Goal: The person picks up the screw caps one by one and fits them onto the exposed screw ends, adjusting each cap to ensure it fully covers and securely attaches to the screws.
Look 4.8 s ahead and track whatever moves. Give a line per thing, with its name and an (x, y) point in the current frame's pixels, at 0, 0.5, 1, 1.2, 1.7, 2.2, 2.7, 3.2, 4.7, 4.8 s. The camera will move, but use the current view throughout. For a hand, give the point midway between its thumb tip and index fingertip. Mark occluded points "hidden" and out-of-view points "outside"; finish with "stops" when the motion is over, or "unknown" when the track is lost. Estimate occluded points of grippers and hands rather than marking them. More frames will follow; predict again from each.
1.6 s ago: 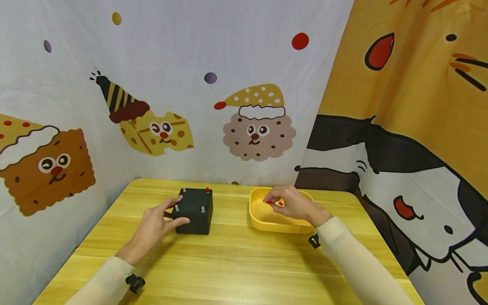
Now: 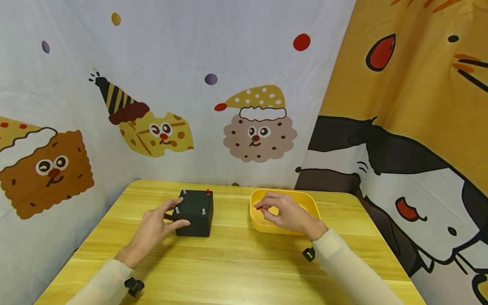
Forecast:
small red screw cap: (258, 208) (250, 207) (244, 206) (242, 206) (236, 206) (230, 205) (225, 204) (220, 203) (207, 205) (205, 205)
right hand: (260, 212) (252, 212) (246, 209) (243, 208) (236, 207) (229, 206) (225, 205) (220, 205) (207, 207) (206, 208)

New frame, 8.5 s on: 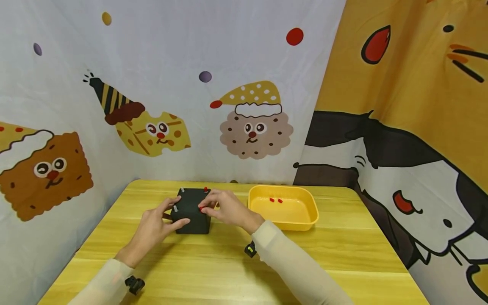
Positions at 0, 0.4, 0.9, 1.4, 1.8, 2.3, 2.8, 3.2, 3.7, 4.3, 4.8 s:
right hand: (201, 211) (201, 211) (204, 212) (208, 212) (213, 210) (221, 207) (228, 206) (233, 203) (239, 200) (247, 196) (251, 193)

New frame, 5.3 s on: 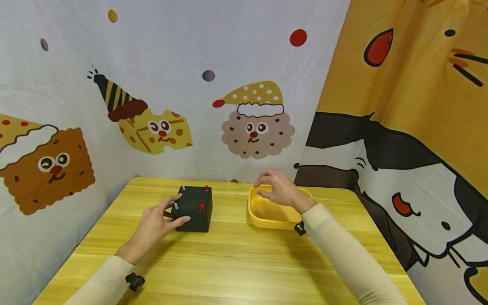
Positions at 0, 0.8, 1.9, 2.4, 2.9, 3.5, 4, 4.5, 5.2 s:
right hand: (257, 191) (262, 191) (267, 194) (269, 197) (271, 198) (272, 200) (272, 202) (272, 201) (270, 196)

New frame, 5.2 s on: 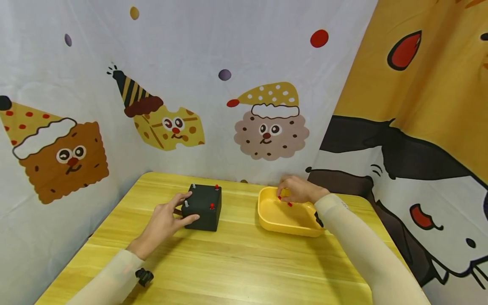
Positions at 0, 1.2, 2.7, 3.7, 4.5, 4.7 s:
small red screw cap: (280, 197) (279, 187) (264, 193) (255, 199) (238, 199) (234, 198)
right hand: (281, 199) (280, 190) (265, 195) (256, 201) (238, 200) (234, 200)

